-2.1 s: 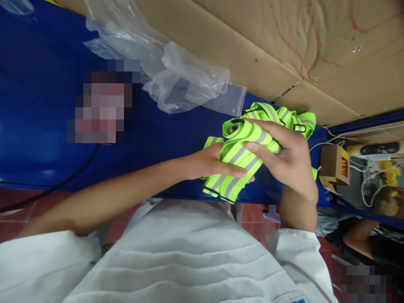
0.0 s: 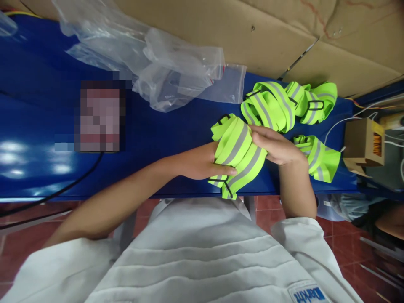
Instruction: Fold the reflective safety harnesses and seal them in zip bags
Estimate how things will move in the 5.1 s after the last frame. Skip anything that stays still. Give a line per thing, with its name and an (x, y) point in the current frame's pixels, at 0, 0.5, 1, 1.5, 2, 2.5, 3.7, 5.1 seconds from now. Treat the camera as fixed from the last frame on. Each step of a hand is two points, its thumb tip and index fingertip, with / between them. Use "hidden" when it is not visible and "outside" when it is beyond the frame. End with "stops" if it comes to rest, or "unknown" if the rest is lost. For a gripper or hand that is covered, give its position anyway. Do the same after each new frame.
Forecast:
neon yellow reflective safety harness: (237, 153) (236, 151) (236, 145) (233, 148) (227, 151) (226, 150) (226, 165) (233, 156)
left hand: (240, 174)/(241, 166) (230, 180)/(235, 175) (231, 164)/(225, 160) (242, 150)/(223, 157) (235, 158)/(228, 153) (232, 164)/(235, 110) (235, 175)/(241, 158) (240, 154)/(233, 111)
right hand: (248, 136)/(229, 129) (252, 147)/(226, 127) (248, 132)/(233, 122) (242, 146)/(240, 116) (228, 160)/(230, 113) (227, 156)/(231, 113) (238, 139)/(227, 133) (236, 128)/(236, 110)

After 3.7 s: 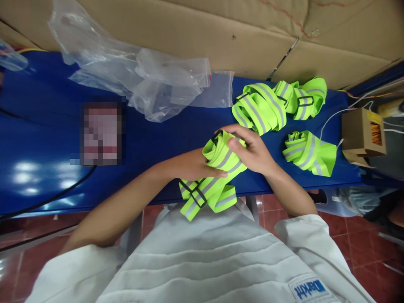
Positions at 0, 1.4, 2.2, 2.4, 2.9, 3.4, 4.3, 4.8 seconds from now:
neon yellow reflective safety harness: (220, 167) (227, 157) (228, 154) (225, 154) (217, 155) (224, 157) (231, 150) (227, 149)
left hand: (230, 175)/(236, 159) (232, 155)/(222, 114) (235, 173)/(236, 167) (230, 168)/(231, 162) (228, 163)/(225, 161) (236, 175)/(239, 161) (229, 176)/(229, 168) (229, 174)/(229, 166)
right hand: (226, 141)/(218, 136) (225, 131)/(226, 113) (229, 138)/(230, 113) (227, 132)/(220, 119) (212, 167)/(209, 131) (216, 150)/(214, 127) (231, 139)/(236, 127) (231, 124)/(225, 129)

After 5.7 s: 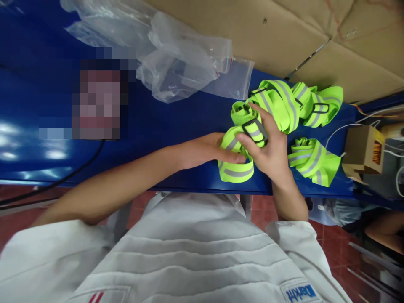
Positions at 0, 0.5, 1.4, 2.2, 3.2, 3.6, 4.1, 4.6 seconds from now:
neon yellow reflective safety harness: (243, 140) (247, 139) (249, 128) (259, 114) (241, 125) (236, 123) (237, 130) (235, 134)
left hand: (248, 162)/(250, 154) (229, 163)/(217, 161) (237, 141)/(221, 132) (233, 136)/(247, 133) (225, 131)/(223, 139) (223, 121)/(228, 118) (226, 126)/(234, 123) (230, 132)/(235, 131)
right hand: (233, 143)/(243, 106) (261, 134)/(255, 116) (265, 117)/(259, 119) (259, 131)/(288, 100) (240, 143)/(252, 112) (240, 126)/(240, 117) (235, 135)/(239, 108) (241, 137)/(236, 113)

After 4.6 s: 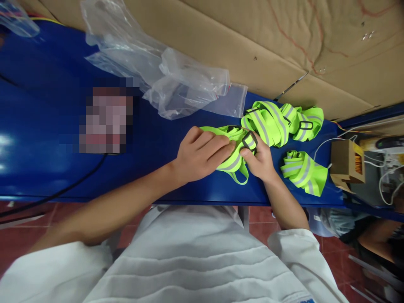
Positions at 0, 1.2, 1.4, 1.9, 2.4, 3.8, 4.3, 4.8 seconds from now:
neon yellow reflective safety harness: (234, 149) (234, 148) (238, 141) (243, 152) (237, 150) (242, 143) (242, 140) (255, 155)
left hand: (229, 148)/(234, 147) (239, 151)/(233, 121) (239, 166)/(233, 119) (233, 171)/(220, 172) (236, 168)/(228, 168) (235, 165)/(226, 163) (229, 154)/(227, 147) (240, 174)/(243, 163)
right hand: (240, 152)/(234, 131) (238, 144)/(237, 128) (244, 145)/(247, 123) (255, 134)/(239, 138) (247, 132)/(232, 133) (254, 134)/(255, 117) (254, 131)/(251, 120) (256, 128)/(247, 126)

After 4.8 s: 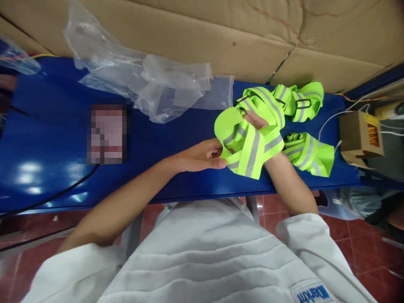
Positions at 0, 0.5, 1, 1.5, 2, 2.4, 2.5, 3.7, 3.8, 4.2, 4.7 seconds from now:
neon yellow reflective safety harness: (245, 143) (233, 142) (230, 148) (228, 147) (223, 141) (230, 132) (228, 133) (244, 116) (244, 116) (246, 116) (237, 147)
clear zip bag: (177, 76) (177, 76) (177, 76) (177, 76) (177, 76) (177, 76) (177, 76) (188, 88) (188, 87) (196, 106) (202, 142)
crumpled clear zip bag: (162, 102) (162, 102) (162, 102) (162, 102) (162, 102) (162, 102) (162, 102) (162, 102) (162, 102) (171, 123) (166, 129)
left hand: (228, 163)/(237, 153) (230, 154)/(219, 153) (230, 170)/(234, 155) (231, 166)/(233, 164) (232, 163)/(228, 161) (232, 145)/(225, 142) (232, 145)/(226, 138) (204, 116)/(199, 67) (207, 109)/(197, 64) (215, 129)/(219, 82) (223, 158)/(231, 125)
right hand: (241, 116)/(234, 115) (234, 131)/(235, 112) (232, 130)/(224, 121) (239, 123)/(231, 124) (212, 156)/(214, 126) (228, 132)/(230, 115) (230, 128)/(226, 118) (244, 111)/(245, 103) unknown

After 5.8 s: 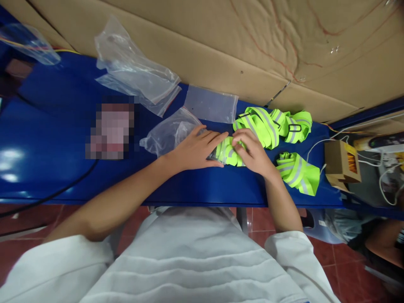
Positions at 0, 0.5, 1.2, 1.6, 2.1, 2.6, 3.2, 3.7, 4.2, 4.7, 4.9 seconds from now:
neon yellow reflective safety harness: (230, 151) (227, 156) (227, 158) (227, 154) (225, 150) (221, 155) (219, 145) (211, 146) (210, 149) (213, 163) (214, 161)
clear zip bag: (204, 146) (202, 149) (200, 149) (200, 146) (196, 143) (199, 148) (200, 144) (200, 150) (200, 152) (200, 159) (203, 164)
left hand: (222, 166)/(228, 135) (221, 170)/(228, 139) (219, 166)/(223, 144) (222, 162)/(227, 140) (222, 157)/(227, 134) (223, 161)/(235, 135) (220, 160)/(236, 131) (224, 161)/(225, 115) (224, 165)/(229, 120) (227, 169)/(239, 136) (232, 173)/(242, 128)
right hand: (235, 146)/(233, 146) (228, 153)/(232, 138) (230, 148)/(232, 148) (228, 145)/(234, 138) (227, 149)/(234, 138) (226, 150)/(233, 147) (228, 144)/(230, 145) (227, 155)/(227, 144) (227, 159)/(216, 150) (226, 167)/(220, 160) (221, 181)/(216, 154)

